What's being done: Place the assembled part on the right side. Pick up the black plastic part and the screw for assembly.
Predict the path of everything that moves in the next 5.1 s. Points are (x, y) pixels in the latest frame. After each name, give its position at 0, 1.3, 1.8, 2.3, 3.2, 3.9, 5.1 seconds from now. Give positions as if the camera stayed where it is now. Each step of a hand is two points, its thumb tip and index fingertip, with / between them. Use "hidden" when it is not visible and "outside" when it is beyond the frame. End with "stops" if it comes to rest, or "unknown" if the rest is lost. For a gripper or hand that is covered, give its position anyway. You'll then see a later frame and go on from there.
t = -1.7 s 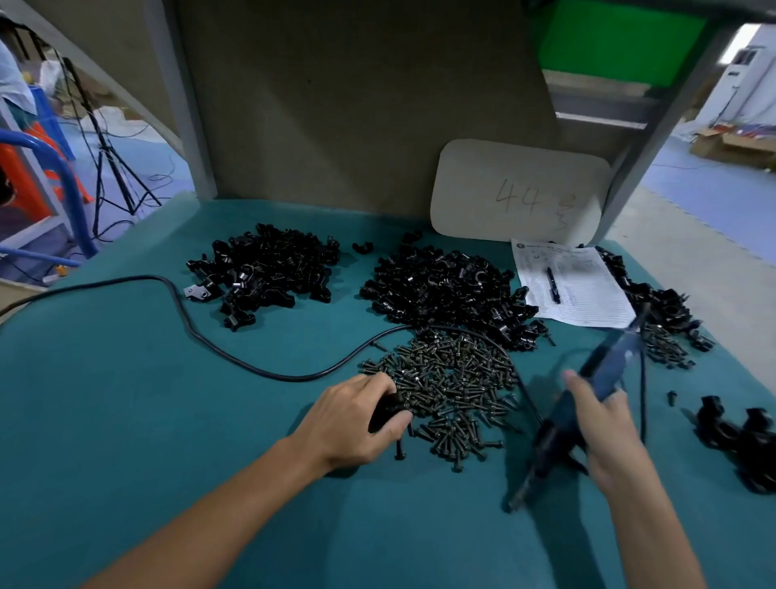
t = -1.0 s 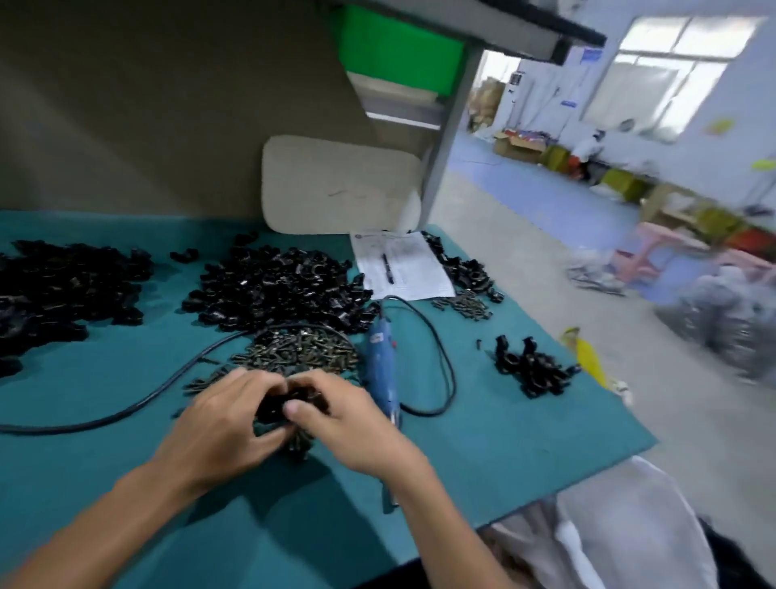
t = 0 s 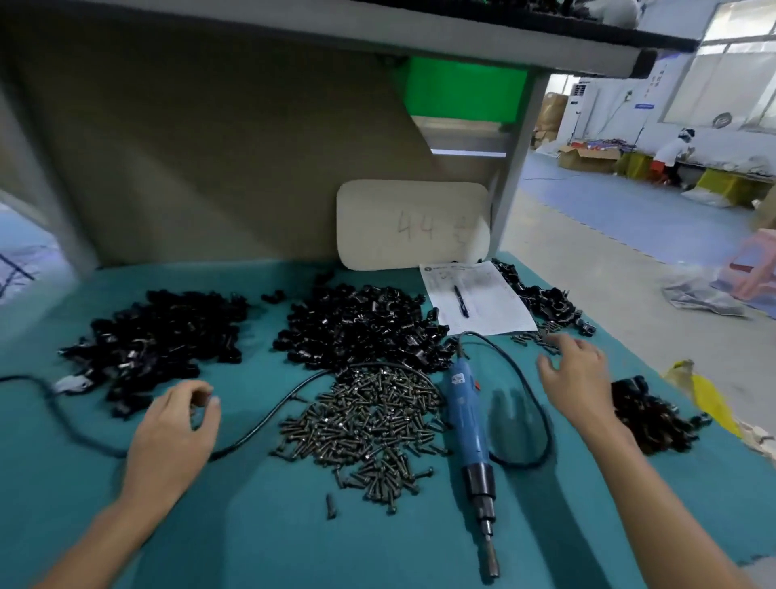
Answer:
black plastic clamp half: hidden (234, 349) (282, 386) (315, 430) (325, 459) (334, 454) (336, 453)
black clamp half with socket: hidden (376, 379) (357, 436) (363, 439) (351, 443) (354, 437) (358, 434)
left hand: (213, 404)/(209, 396) (240, 359)/(229, 338) (280, 373)/(294, 367) (321, 411)/(335, 434) (355, 457)/(353, 430) (366, 449)/(364, 409) (369, 451)/(370, 412)
right hand: (542, 356)/(547, 340) (368, 383)/(362, 366) (363, 433)/(360, 409) (363, 433)/(358, 406) (361, 441)/(355, 429) (364, 439)/(354, 431) (366, 435)/(358, 431)

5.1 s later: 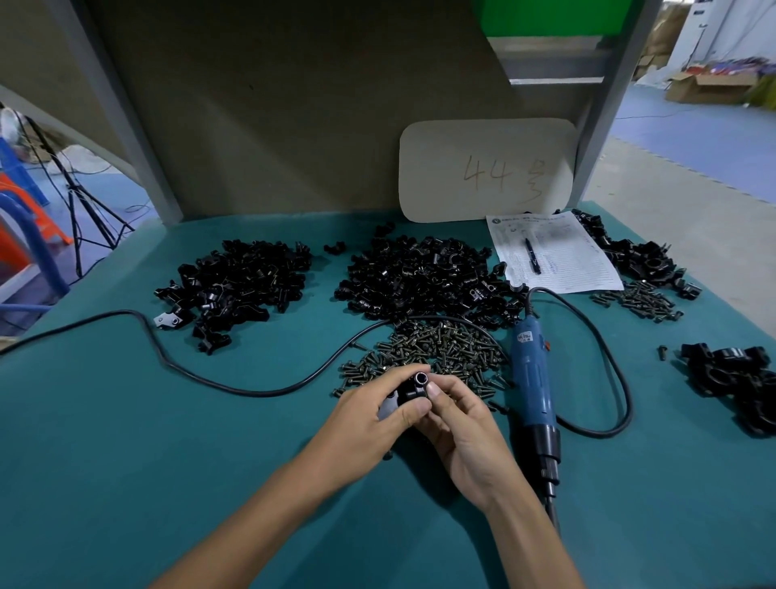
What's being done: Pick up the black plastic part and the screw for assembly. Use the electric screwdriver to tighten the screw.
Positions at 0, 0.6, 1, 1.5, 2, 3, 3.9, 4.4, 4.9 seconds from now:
blue electric screwdriver: (536, 393) (536, 393) (536, 393) (536, 393) (536, 393) (532, 371) (510, 374) stops
black plastic clamp half: (395, 400) (362, 390) (365, 394) (368, 397) (367, 398) (367, 396) (377, 408) stops
black clamp half with socket: (417, 384) (375, 374) (379, 379) (381, 381) (381, 381) (381, 380) (393, 395) stops
dark metal screw: hidden hidden (430, 337) (392, 380) (391, 390) (387, 388) (396, 403) stops
left hand: (428, 400)/(430, 362) (385, 390)/(387, 366) (385, 394)/(389, 369) (386, 395)/(387, 367) (385, 393)/(387, 367) (387, 395)/(387, 369) (398, 408)/(399, 375) stops
right hand: (426, 385)/(418, 381) (449, 352)/(448, 344) (437, 332)/(429, 333) (391, 372)/(388, 377) (394, 383)/(386, 380) (551, 352)/(532, 351) (543, 348)/(524, 352) (542, 347)/(518, 351) (547, 347)/(524, 352)

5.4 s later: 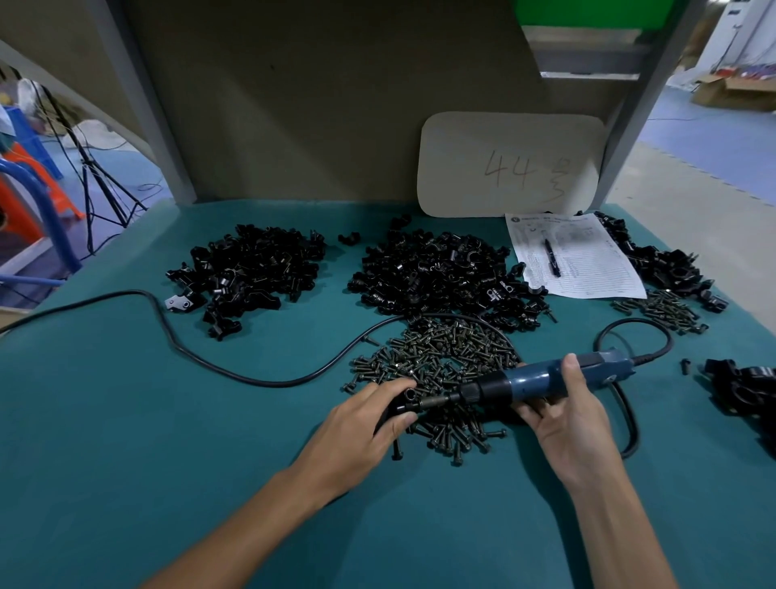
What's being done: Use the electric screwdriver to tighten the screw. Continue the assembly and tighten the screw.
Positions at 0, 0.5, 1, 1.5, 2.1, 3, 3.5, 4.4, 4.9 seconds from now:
blue electric screwdriver: (529, 381) (527, 382) (526, 382) (525, 383) (529, 379) (580, 388) stops
black plastic clamp half: (393, 408) (393, 409) (394, 410) (395, 410) (393, 407) (360, 383) (373, 393) (384, 404) (391, 404)
black clamp half with socket: (409, 397) (410, 399) (411, 400) (412, 400) (404, 399) (372, 375) (385, 384) (398, 391) (399, 394)
dark metal screw: hidden hidden hidden hidden hidden hidden (502, 384) (406, 387) (405, 384)
left hand: (413, 413)/(416, 380) (414, 415)/(417, 381) (414, 416)/(417, 382) (415, 417)/(417, 383) (413, 411)/(410, 389) (392, 385)/(373, 355) (394, 387)/(392, 368) (400, 399)/(398, 370) (403, 409)/(399, 373)
right hand: (565, 355)/(542, 359) (564, 356)/(543, 360) (563, 356)/(539, 361) (561, 357)/(538, 363) (574, 357)/(540, 355) (523, 388)/(525, 384) (500, 378)/(501, 390) (412, 389)/(401, 380) (408, 375)/(415, 401)

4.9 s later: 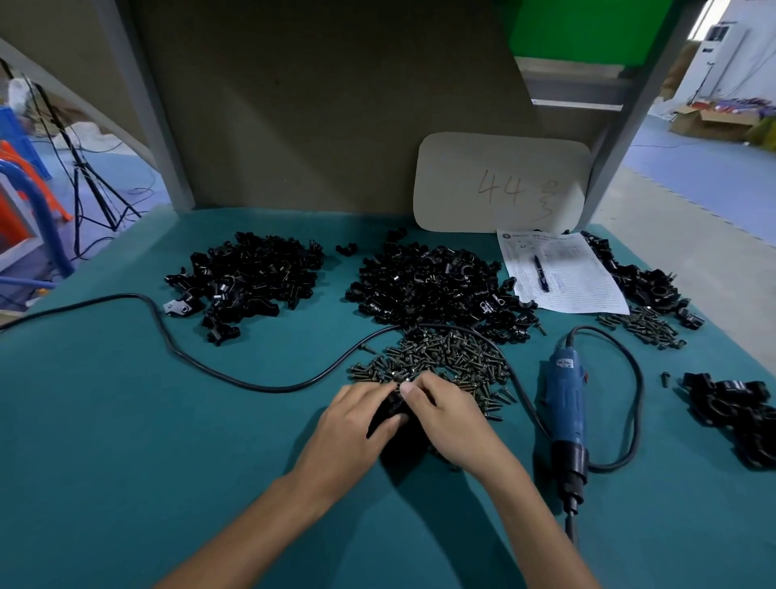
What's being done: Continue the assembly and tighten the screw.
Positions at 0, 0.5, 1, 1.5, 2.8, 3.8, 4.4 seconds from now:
blue electric screwdriver: (567, 425) (566, 424) (554, 385) (529, 387) (530, 393) (529, 394) (524, 391)
black plastic clamp half: (388, 410) (387, 400) (394, 417) (398, 423) (406, 423) stops
black clamp half with socket: (396, 401) (397, 392) (404, 410) (406, 417) stops
dark metal screw: (403, 391) (407, 405) (412, 419) (415, 419) (422, 421) (421, 422) hidden
left hand: (400, 416)/(397, 381) (401, 403)/(394, 373) (412, 419)/(400, 400) (414, 429)/(401, 411) (420, 429)/(406, 412) (422, 434)/(406, 417) (420, 429)/(404, 431)
right hand: (405, 382)/(412, 407) (540, 403)/(586, 398) (568, 362)/(552, 367) (571, 362)/(536, 359) (564, 363)/(535, 365) (562, 363)/(531, 364) (569, 366)/(529, 364)

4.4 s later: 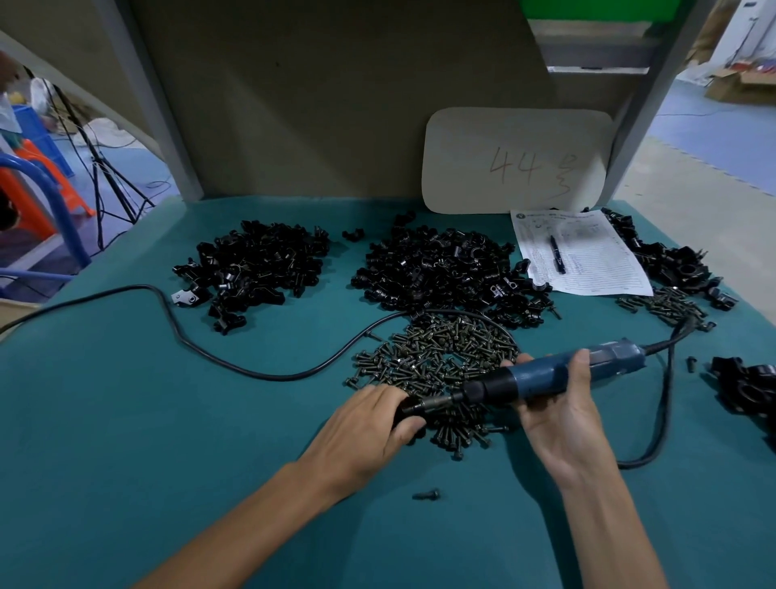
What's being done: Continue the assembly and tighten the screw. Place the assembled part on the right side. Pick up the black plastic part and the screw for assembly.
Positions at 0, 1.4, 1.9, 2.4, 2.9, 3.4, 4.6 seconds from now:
blue electric screwdriver: (533, 378) (573, 412) stops
black plastic clamp half: (407, 408) (602, 384) outside hidden hidden hidden hidden
black clamp half with socket: (415, 403) (616, 388) outside hidden hidden hidden hidden
black plastic clamp half: hidden hidden hidden hidden hidden (302, 280) (404, 392)
black clamp half with socket: hidden hidden hidden hidden hidden (527, 285) (450, 378)
left hand: (423, 417)/(408, 419) (442, 430)/(426, 365) (413, 419)/(400, 377) (266, 325)/(253, 297) (302, 296)/(306, 271) (302, 287)/(298, 275) (423, 412)/(424, 372)
right hand: (582, 352)/(540, 350) (576, 378)/(589, 362) outside (525, 313)/(517, 302) (534, 310)/(518, 298) (523, 294)/(525, 283) (455, 363)/(449, 367)

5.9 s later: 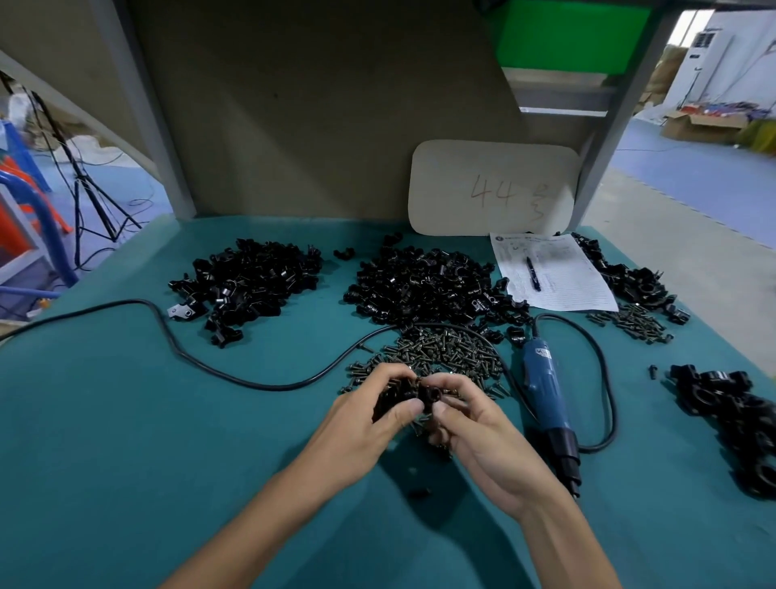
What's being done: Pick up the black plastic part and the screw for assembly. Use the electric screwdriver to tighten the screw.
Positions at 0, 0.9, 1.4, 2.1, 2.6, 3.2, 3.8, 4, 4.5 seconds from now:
black plastic clamp half: (394, 397) (395, 406) (398, 407) (379, 398) (378, 405) stops
black clamp half with socket: (428, 396) (418, 387) (418, 389) (391, 381) (389, 391) (391, 393) stops
dark metal screw: (420, 493) (420, 493) (420, 493) (416, 492) (419, 402) (403, 396) (399, 400) stops
left hand: (420, 401)/(415, 377) (426, 405)/(424, 367) (427, 408)/(426, 370) (399, 397)/(400, 372) (397, 407)/(396, 381) stops
right hand: (429, 404)/(419, 384) (426, 392)/(422, 389) (426, 391)/(422, 389) (408, 501)/(407, 485) (421, 394)/(422, 394) (410, 396)/(403, 389) (404, 389)/(410, 416) (453, 377)/(460, 381) (554, 380)/(546, 393)

